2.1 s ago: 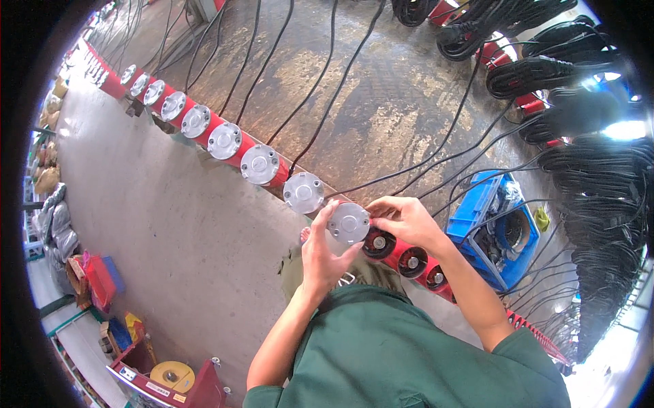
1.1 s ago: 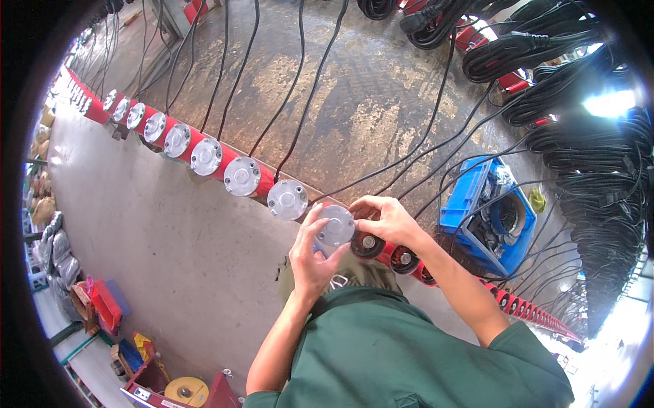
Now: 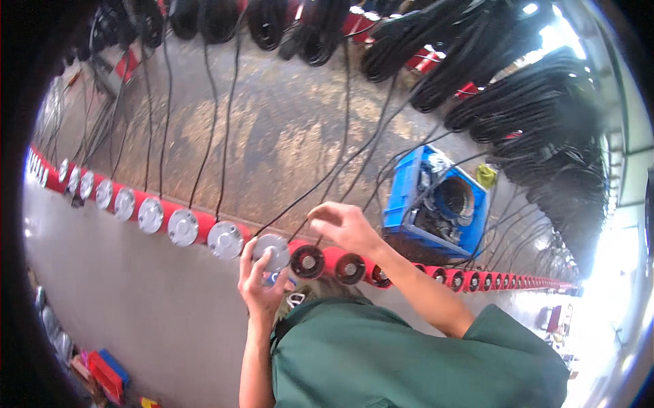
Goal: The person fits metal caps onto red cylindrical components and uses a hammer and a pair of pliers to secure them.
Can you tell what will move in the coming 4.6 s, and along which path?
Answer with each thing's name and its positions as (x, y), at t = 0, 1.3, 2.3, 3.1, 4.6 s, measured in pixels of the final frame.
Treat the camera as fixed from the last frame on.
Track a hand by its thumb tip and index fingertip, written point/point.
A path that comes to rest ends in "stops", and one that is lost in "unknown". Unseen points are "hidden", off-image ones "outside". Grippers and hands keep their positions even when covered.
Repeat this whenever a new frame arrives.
hammer with dark handle: hidden (433, 219) (341, 245) (303, 247) (304, 251)
left hand: (286, 271)/(271, 254) (285, 262)/(253, 237) (293, 257)/(255, 239) (296, 254)/(259, 237) (300, 255)/(263, 229)
right hand: (315, 225)/(312, 217) (437, 236)/(448, 232) (346, 269)/(350, 260) (315, 265)/(319, 253) (311, 271)/(314, 258)

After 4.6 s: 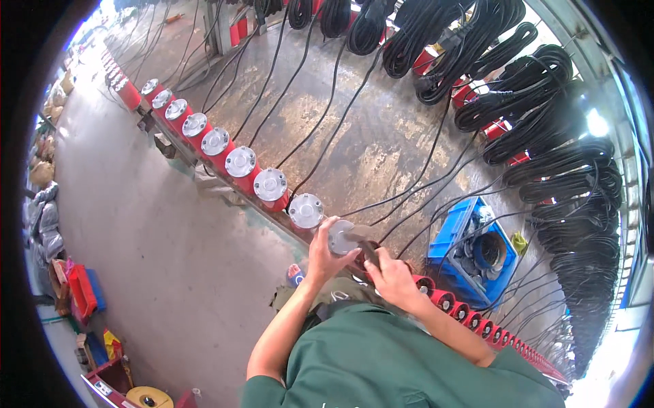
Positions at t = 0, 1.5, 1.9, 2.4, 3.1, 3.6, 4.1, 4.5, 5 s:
round silver metal cap: (342, 238) (326, 233) (337, 234) (340, 234) (343, 233) (346, 235) (325, 233) (312, 228) (315, 231)
hammer with dark handle: (367, 246) (374, 225) (399, 242) (371, 245) (376, 236) (362, 250) (402, 235) (395, 232) (395, 232)
left hand: (356, 251)/(334, 217) (338, 245)/(321, 223) (350, 249)/(323, 219) (357, 244)/(329, 216) (362, 242)/(332, 216) (358, 246)/(332, 218) (341, 240)/(322, 215) (324, 246)/(311, 210) (327, 246)/(314, 211)
right hand: (368, 264)/(372, 256) (373, 245)/(378, 239) (394, 255)/(397, 251) (372, 263)/(376, 257) (374, 257)/(381, 252) (368, 263)/(375, 256) (403, 255)/(404, 257) (453, 257)/(450, 262) (458, 284)/(461, 284)

